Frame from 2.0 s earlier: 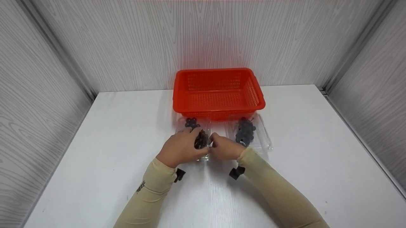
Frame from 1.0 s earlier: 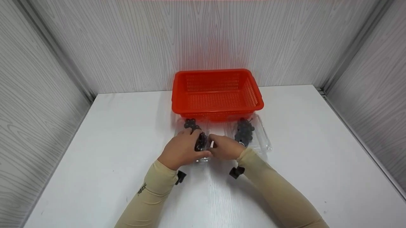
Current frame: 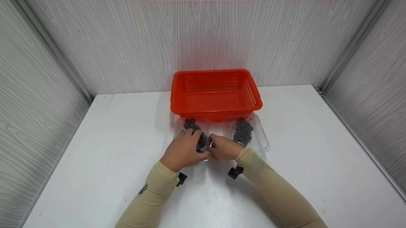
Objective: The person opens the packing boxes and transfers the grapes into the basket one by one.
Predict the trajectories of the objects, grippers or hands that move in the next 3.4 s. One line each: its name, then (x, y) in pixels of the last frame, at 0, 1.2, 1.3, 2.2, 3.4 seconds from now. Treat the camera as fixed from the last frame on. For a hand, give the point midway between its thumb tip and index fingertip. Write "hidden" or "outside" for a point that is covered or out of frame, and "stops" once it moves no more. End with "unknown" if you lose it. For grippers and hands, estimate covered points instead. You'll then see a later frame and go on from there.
left hand: (202, 141) (210, 143) (210, 143) (204, 142) (176, 129)

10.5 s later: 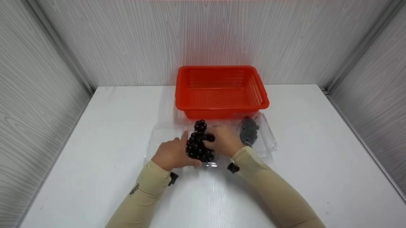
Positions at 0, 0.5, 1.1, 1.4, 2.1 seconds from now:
right hand: (201, 137) (204, 136) (204, 131) stops

